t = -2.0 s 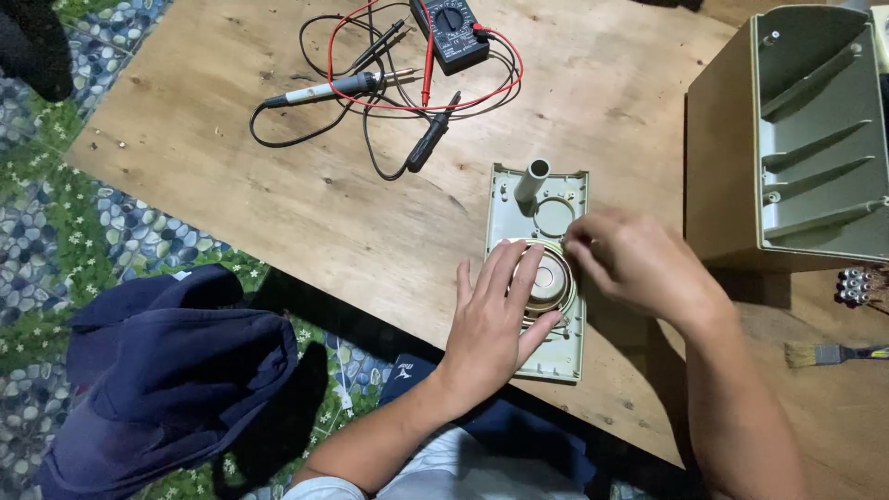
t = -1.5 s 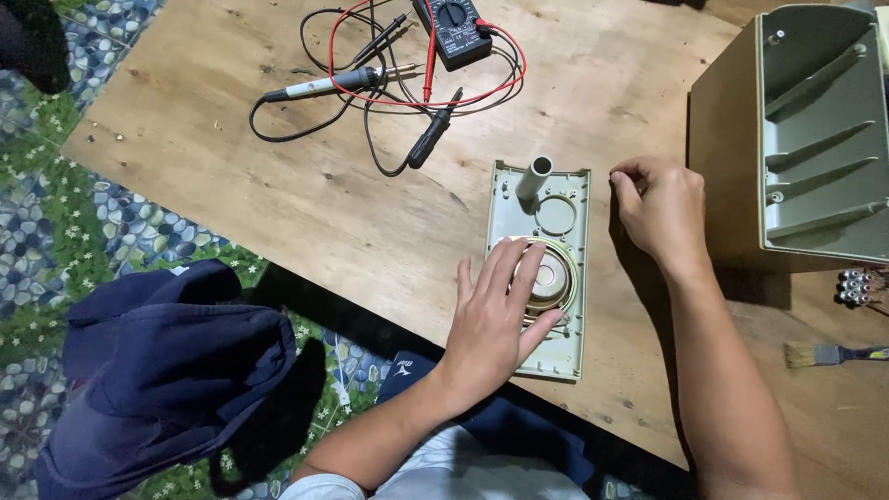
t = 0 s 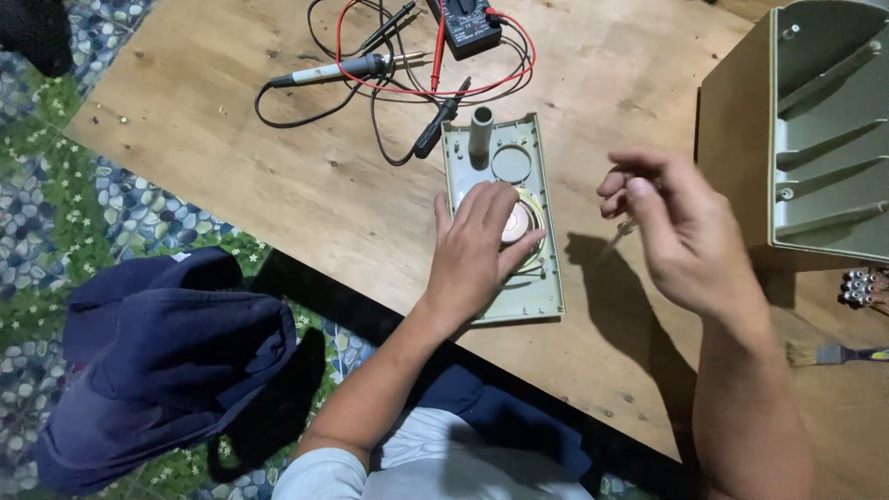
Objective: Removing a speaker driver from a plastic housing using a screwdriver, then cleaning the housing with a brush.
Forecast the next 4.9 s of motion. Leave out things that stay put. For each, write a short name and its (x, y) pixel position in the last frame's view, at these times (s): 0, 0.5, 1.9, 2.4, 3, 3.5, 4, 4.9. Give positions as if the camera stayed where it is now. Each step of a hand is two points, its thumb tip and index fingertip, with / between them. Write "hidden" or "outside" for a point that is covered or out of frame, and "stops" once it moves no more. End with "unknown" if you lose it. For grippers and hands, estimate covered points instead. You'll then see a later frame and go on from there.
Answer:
clear-handled screwdriver: (625, 226) (589, 245) (575, 238) (567, 248) (579, 246) (577, 247) (580, 245) (565, 248)
right hand: (633, 188)/(611, 159) (589, 222)/(576, 213) (578, 219)/(576, 203) (558, 225)/(593, 240) (573, 208)/(626, 247) (567, 205)/(623, 252) (568, 201)/(626, 249) (564, 246)/(588, 253)

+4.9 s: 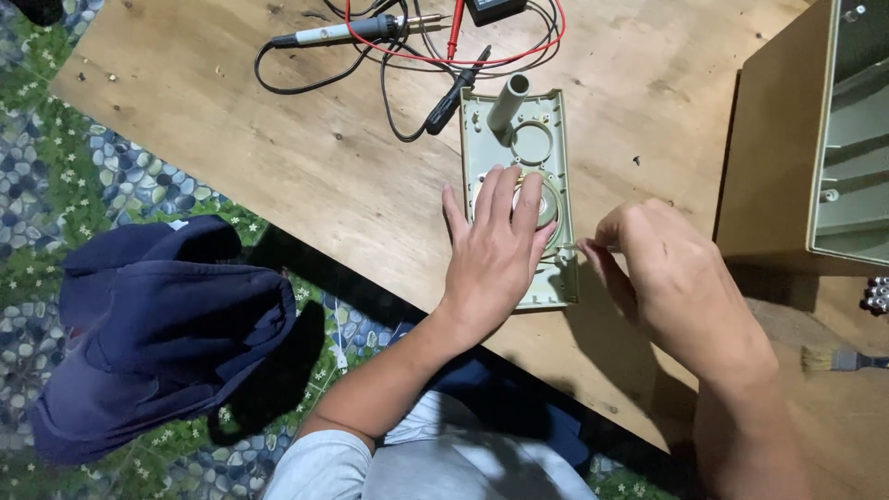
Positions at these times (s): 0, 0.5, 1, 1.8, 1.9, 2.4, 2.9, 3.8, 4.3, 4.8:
clear-handled screwdriver: (589, 244) (596, 242) (593, 246) (608, 242) (604, 243) (608, 244) (610, 241) (605, 249) (621, 245) (642, 234)
small dark screw: (558, 249) (559, 249) (558, 248) (557, 251) (557, 251) (556, 257) (554, 259) (556, 261) (569, 260) (574, 262)
left hand: (551, 224)/(535, 178) (552, 223)/(535, 175) (551, 224)/(536, 177) (560, 237)/(549, 180) (530, 209)/(530, 159) (557, 109)/(541, 56) (540, 89)/(522, 90) (532, 93)/(522, 97) (527, 100)/(517, 107) (520, 99)/(511, 107)
right hand: (589, 241)/(614, 251) (599, 241)/(621, 240) (594, 250)/(610, 245) (603, 247)/(616, 233) (606, 249)/(616, 236) (586, 255)/(616, 230) (599, 237)/(635, 224) (600, 257)/(611, 239) (600, 255)/(631, 229) (639, 230)/(656, 210)

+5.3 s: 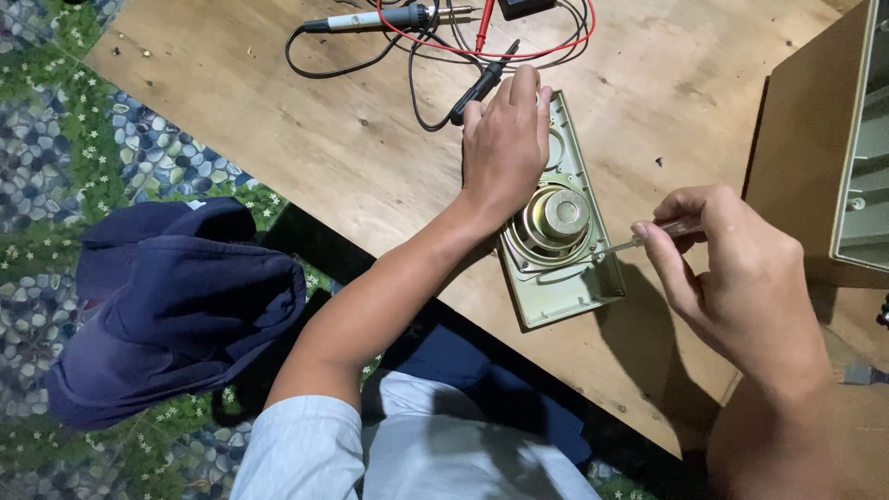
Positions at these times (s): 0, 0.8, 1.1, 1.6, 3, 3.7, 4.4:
clear-handled screwdriver: (646, 239) hidden hidden hidden hidden hidden (715, 229)
small dark screw: (594, 256) (592, 254) (592, 251) hidden (657, 161) stops
left hand: (547, 94)/(537, 100) (547, 95)/(537, 102) (549, 96)/(538, 104) (548, 96)/(537, 104) (550, 99)/(529, 94) (546, 121)/(514, 155) (524, 193)/(485, 226)
right hand: (645, 227)/(671, 220) (593, 257)/(604, 251) (594, 248)/(605, 254) (640, 217)/(639, 211) (616, 247)/(619, 253) (646, 197)/(650, 192) (743, 197)/(726, 182)

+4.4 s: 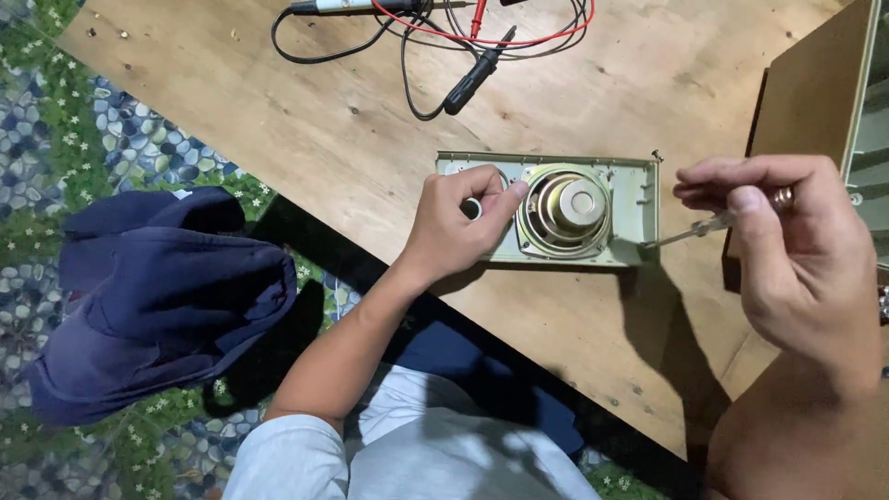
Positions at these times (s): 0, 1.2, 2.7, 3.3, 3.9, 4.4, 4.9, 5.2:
gray plastic panel with speaker driver: (547, 210) (516, 189) stops
clear-handled screwdriver: (714, 224) (634, 211) (618, 224) (621, 220) (623, 226) (632, 229) stops
small dark screw: (600, 249) (572, 215) stops
left hand: (519, 185)/(478, 219) (489, 185)/(452, 228) stops
right hand: (744, 191)/(727, 175) (657, 178)/(652, 188) (604, 206)/(639, 228) (618, 200)/(657, 220) (620, 201)/(665, 236) (618, 226)/(660, 232) (608, 215)/(652, 238) (604, 224)/(651, 245)

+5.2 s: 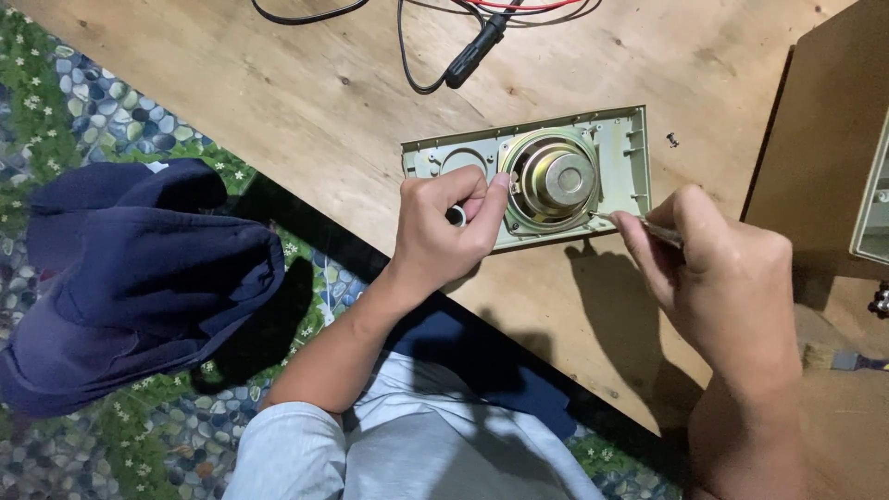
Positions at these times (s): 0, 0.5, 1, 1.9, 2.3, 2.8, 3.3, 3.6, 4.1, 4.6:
right hand: (623, 218)/(674, 243) (643, 231)/(685, 240) (666, 215)/(674, 202) (647, 218)/(655, 205) (655, 221)/(673, 205) (630, 222)/(683, 200) (647, 213)/(702, 205) (643, 220)/(684, 204) (653, 217)/(691, 211) (648, 237)/(666, 221)

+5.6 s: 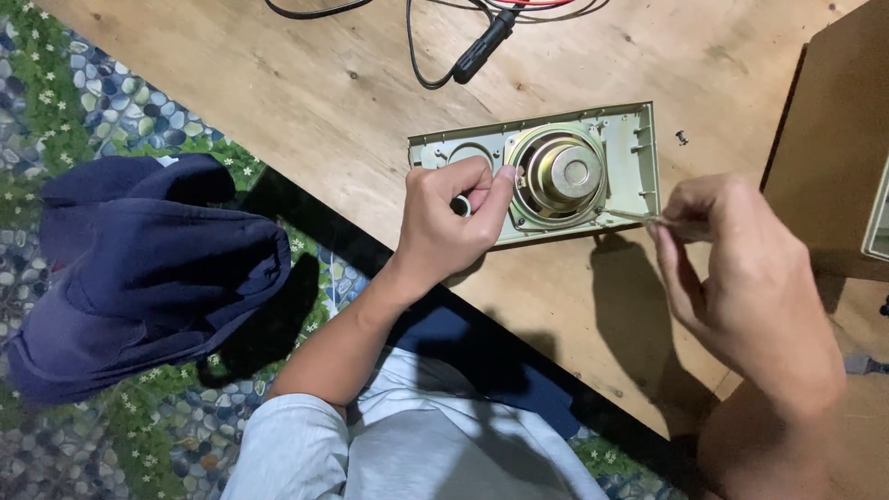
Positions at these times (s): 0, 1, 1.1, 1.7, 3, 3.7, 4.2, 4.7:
clear-handled screwdriver: (663, 222) (614, 252) (619, 253) (690, 224) (685, 202) (683, 202) (659, 204) (678, 179)
right hand: (663, 228)/(683, 214) (585, 262)/(627, 258) (598, 258)/(628, 259) (685, 229)/(710, 214) (671, 195)/(707, 202) (670, 192)/(708, 200) (653, 208)/(673, 198) (655, 173)/(700, 177)

